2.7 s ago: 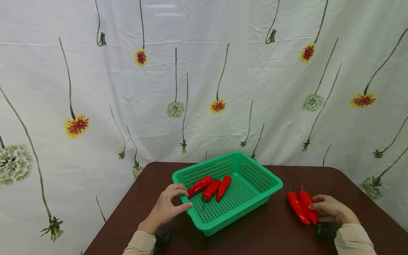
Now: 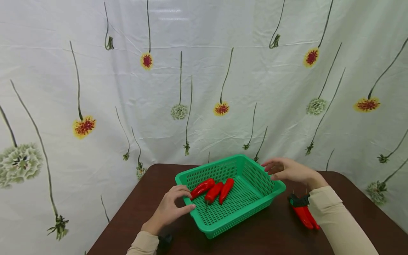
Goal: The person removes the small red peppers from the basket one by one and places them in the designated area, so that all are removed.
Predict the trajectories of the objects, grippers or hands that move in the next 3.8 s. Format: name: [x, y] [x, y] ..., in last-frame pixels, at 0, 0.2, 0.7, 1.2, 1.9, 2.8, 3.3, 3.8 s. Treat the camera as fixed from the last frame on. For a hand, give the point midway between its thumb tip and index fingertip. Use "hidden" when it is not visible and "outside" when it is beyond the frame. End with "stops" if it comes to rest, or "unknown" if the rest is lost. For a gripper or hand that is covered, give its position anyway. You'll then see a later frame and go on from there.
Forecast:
right hand: [257, 171] [252, 171] [234, 171] [226, 176] [222, 178] [219, 182] [219, 185] [222, 188]

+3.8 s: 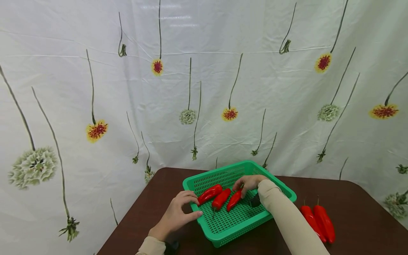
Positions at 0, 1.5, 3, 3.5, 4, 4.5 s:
red pepper: [235, 200] [235, 206] [229, 188] [227, 183] [230, 176] [236, 175]
right hand: [229, 194] [232, 202] [221, 189] [221, 183] [223, 176] [229, 173]

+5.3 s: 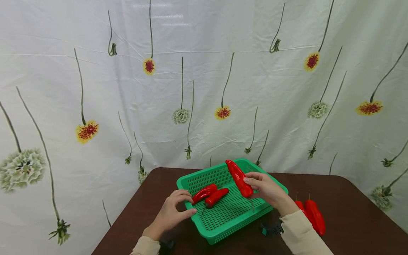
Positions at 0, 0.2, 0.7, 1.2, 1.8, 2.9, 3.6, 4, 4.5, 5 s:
red pepper: [240, 178] [242, 179] [248, 179] [255, 178] [267, 177] [287, 180] [300, 180] [305, 183] [314, 188] [320, 197]
right hand: [234, 178] [237, 178] [243, 179] [250, 178] [262, 177] [280, 179] [293, 180] [300, 182] [308, 187] [315, 198]

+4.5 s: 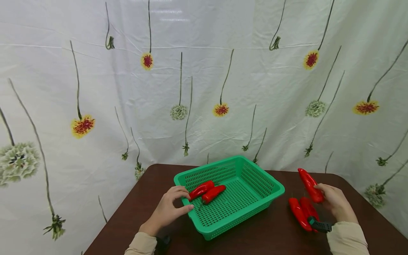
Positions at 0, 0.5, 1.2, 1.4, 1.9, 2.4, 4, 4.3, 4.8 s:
red pepper: [310, 186] [316, 195] [321, 203] [321, 205] [321, 207] [321, 208] [321, 212] stops
right hand: [304, 185] [310, 196] [316, 205] [317, 208] stops

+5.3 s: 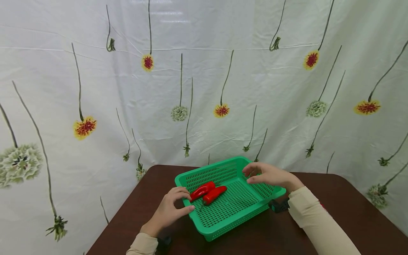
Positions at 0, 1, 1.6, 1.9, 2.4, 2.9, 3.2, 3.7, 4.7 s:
right hand: [237, 177] [215, 180] [213, 184] [213, 185] [212, 187] [212, 188] [212, 189] [212, 192] [213, 196]

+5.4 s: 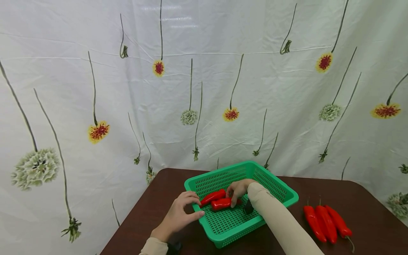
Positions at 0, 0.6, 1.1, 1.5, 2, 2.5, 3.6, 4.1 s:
red pepper: [223, 204] [223, 204] [223, 204] [224, 203] [225, 195] [223, 191] [217, 179] [217, 177]
right hand: [221, 203] [222, 204] [222, 203] [223, 203] [222, 198] [219, 194] [212, 182] [212, 181]

